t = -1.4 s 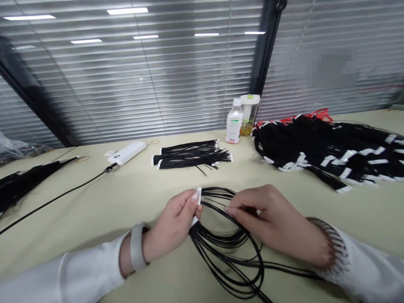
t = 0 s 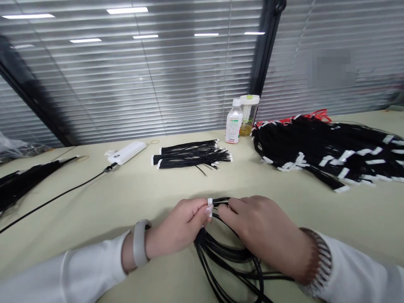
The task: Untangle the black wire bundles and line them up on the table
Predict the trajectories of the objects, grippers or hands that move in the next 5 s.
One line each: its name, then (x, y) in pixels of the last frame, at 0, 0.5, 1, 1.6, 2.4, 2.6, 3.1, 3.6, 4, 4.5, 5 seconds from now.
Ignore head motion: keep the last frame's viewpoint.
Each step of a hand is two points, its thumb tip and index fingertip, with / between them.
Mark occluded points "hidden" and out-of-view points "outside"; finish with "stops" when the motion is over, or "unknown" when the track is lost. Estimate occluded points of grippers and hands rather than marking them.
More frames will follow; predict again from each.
looped black wire bundle with white connectors: (227, 249) (227, 242) (219, 217) (222, 220) (221, 215) (220, 220) (225, 230) (226, 231) (228, 233) (222, 225) (219, 214)
left hand: (212, 206)/(207, 225) (207, 196)/(203, 216) (193, 184)/(194, 203) (197, 187)/(198, 205) (192, 183)/(194, 201) (194, 187)/(196, 205) (198, 193)/(198, 213) (200, 196)/(200, 216) (202, 198)/(201, 217) (194, 188)/(196, 208) (191, 184)/(193, 203)
right hand: (232, 216)/(228, 221) (231, 208)/(234, 210) (223, 230)/(245, 245) (215, 230)/(228, 244) (243, 174)/(237, 169) (262, 155)/(254, 138) (227, 196)/(236, 210) (227, 199)/(232, 211) (226, 199)/(230, 206) (224, 223)/(254, 240) (225, 225)/(234, 240)

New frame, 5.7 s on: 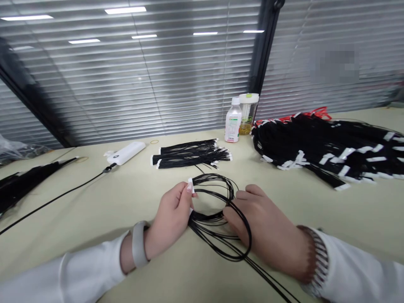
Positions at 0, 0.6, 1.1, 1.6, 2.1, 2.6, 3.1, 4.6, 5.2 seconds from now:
looped black wire bundle with white connectors: (218, 216) (217, 213) (215, 210) (210, 202) (201, 190) (222, 235) (223, 238) (228, 244) (227, 245)
left hand: (192, 185)/(193, 202) (187, 182)/(191, 202) (181, 180)/(187, 201) (175, 176)/(183, 195) (174, 172)/(181, 187) (195, 191)/(196, 214) (197, 194)/(198, 219) (204, 206)/(201, 226) (205, 204)/(203, 226)

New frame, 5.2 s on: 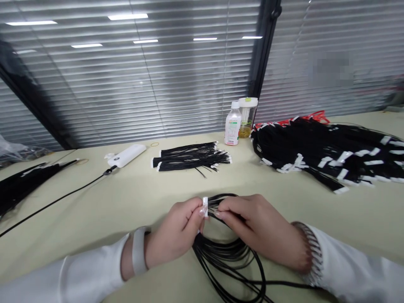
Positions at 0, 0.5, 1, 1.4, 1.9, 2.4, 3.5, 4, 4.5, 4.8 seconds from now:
looped black wire bundle with white connectors: (227, 247) (224, 233) (217, 216) (219, 219) (219, 219) (225, 233) (229, 241) (230, 242) (232, 247) (225, 233)
left hand: (205, 207)/(203, 228) (198, 193)/(198, 214) (188, 184)/(191, 203) (193, 188)/(195, 206) (192, 186)/(194, 204) (199, 195)/(200, 215) (204, 205)/(201, 225) (204, 206)/(201, 225) (207, 211)/(203, 230) (199, 193)/(198, 213)
right hand: (221, 213)/(223, 224) (229, 208)/(229, 199) (222, 226)/(246, 239) (212, 232)/(224, 245) (233, 215)/(236, 225) (266, 165)/(260, 140) (225, 207)/(232, 221) (225, 211)/(233, 226) (223, 209)/(234, 225) (236, 207)/(234, 195)

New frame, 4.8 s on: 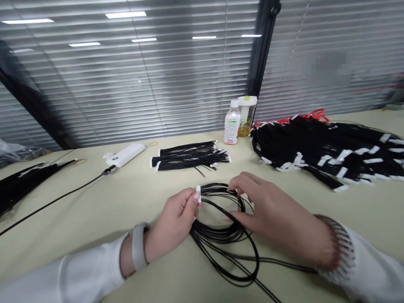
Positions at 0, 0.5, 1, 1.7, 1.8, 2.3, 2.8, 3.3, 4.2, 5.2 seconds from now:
looped black wire bundle with white connectors: (223, 232) (214, 213) (220, 219) (219, 219) (220, 222) (226, 241) (226, 243) (227, 245) (227, 244) (219, 221)
left hand: (197, 193)/(197, 212) (185, 181)/(189, 200) (188, 187)/(192, 209) (191, 185)/(192, 206) (193, 188)/(194, 208) (201, 197)/(200, 220) (202, 198)/(202, 222) (203, 200)/(202, 223) (205, 200)/(202, 223) (191, 188)/(193, 207)
right hand: (235, 206)/(233, 194) (222, 226)/(242, 238) (215, 236)/(231, 249) (262, 167)/(251, 160) (264, 165)/(253, 148) (225, 202)/(226, 214) (223, 205)/(225, 215) (226, 209)/(225, 218) (225, 209)/(226, 215) (215, 231)/(230, 245)

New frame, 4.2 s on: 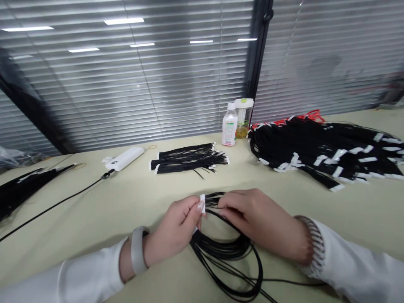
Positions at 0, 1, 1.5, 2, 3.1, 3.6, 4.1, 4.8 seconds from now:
looped black wire bundle with white connectors: (225, 245) (217, 223) (218, 224) (222, 235) (219, 228) (216, 218) stops
left hand: (203, 202)/(200, 224) (189, 190)/(192, 209) (192, 191)/(194, 210) (195, 200)/(196, 220) (192, 191)/(193, 211) (186, 186)/(190, 206) stops
right hand: (222, 211)/(224, 217) (213, 233)/(228, 247) (256, 165)/(244, 154) (223, 202)/(234, 218) (225, 208)/(229, 186) (218, 233)/(236, 244) (221, 236)/(226, 248) (258, 175)/(251, 151)

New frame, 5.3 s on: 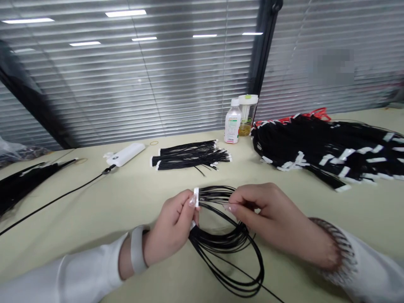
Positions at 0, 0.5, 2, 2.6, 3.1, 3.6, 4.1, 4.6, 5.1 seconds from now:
looped black wire bundle with white connectors: (224, 238) (224, 239) (224, 246) (224, 247) (223, 242) (213, 210) (210, 203) (207, 201) (214, 219)
left hand: (195, 197)/(198, 219) (196, 198)/(197, 221) (200, 197)/(199, 222) (201, 199)/(199, 224) (200, 196)/(198, 219) (185, 180)/(189, 200) (184, 177)/(186, 197) (181, 176)/(185, 195) (188, 184)/(192, 203)
right hand: (229, 205)/(237, 221) (228, 210)/(236, 224) (230, 208)/(227, 218) (228, 212)/(223, 221) (224, 215)/(223, 212) (232, 252)/(244, 260) (242, 219)/(243, 228) (260, 172)/(252, 161) (268, 157)/(274, 166)

